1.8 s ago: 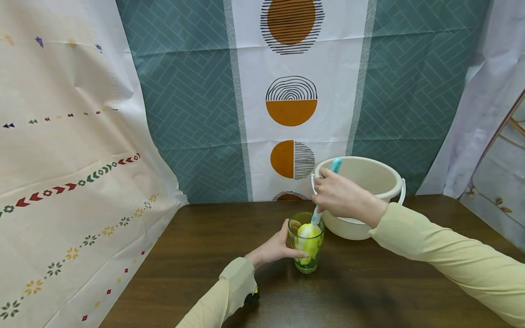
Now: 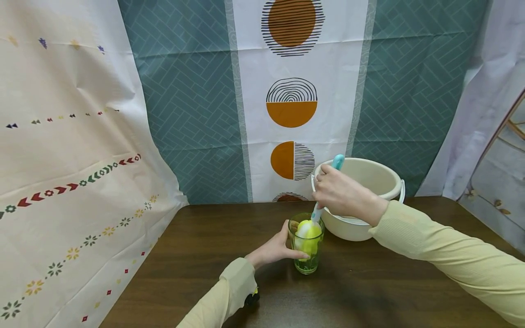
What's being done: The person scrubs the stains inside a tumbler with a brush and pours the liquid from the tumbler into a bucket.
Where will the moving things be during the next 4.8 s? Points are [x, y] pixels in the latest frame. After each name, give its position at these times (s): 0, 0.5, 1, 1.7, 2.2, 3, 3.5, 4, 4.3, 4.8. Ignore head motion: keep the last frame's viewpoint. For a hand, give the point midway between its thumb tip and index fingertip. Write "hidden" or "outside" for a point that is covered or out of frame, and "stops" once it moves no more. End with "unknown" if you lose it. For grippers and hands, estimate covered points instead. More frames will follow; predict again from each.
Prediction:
yellow sponge brush with teal handle: [317, 210] [319, 208] [320, 209] [319, 206] [320, 204] [322, 205] [320, 203] [322, 200] stops
right hand: [318, 202] [320, 199] [321, 201] [321, 197] [322, 196] [321, 196] [320, 194] [325, 191] stops

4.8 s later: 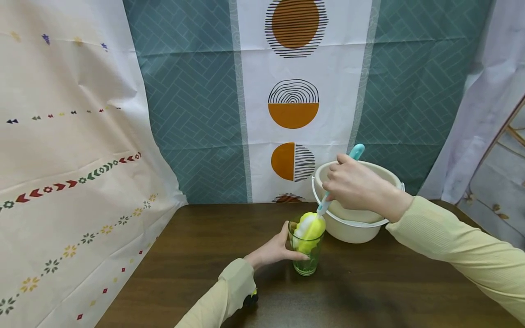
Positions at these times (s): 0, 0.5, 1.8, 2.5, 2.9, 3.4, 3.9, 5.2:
yellow sponge brush with teal handle: [326, 202] [325, 200] [329, 201] [327, 196] [328, 198] [322, 204] [320, 210] [318, 217]
right hand: [331, 193] [331, 190] [336, 191] [333, 188] [334, 190] [323, 195] [322, 201] [321, 209]

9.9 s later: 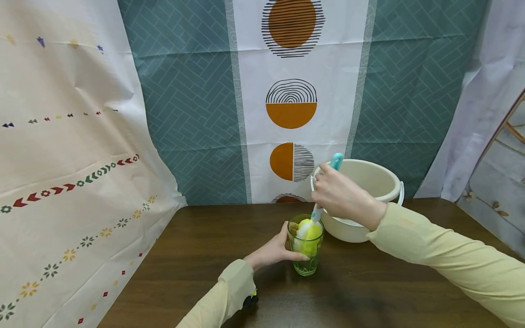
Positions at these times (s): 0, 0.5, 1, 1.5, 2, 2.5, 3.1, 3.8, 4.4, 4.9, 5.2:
yellow sponge brush with teal handle: [317, 210] [318, 211] [317, 209] [318, 207] [319, 206] [318, 207] [317, 203] [322, 202] [323, 203] [319, 201] [320, 200]
right hand: [320, 200] [321, 201] [318, 199] [319, 195] [323, 197] [322, 198] [319, 195] [328, 192] [328, 195] [323, 192] [326, 190]

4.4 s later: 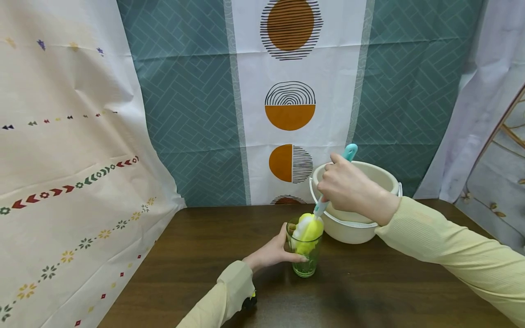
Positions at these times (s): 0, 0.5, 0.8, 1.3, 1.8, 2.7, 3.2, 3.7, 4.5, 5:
yellow sponge brush with teal handle: [322, 204] [317, 202] [319, 201] [325, 199] [329, 199] [321, 198] [318, 206] [315, 214] [315, 219] [316, 220]
right hand: [327, 196] [321, 193] [324, 191] [331, 190] [336, 190] [327, 188] [321, 197] [318, 205] [318, 211] [317, 214]

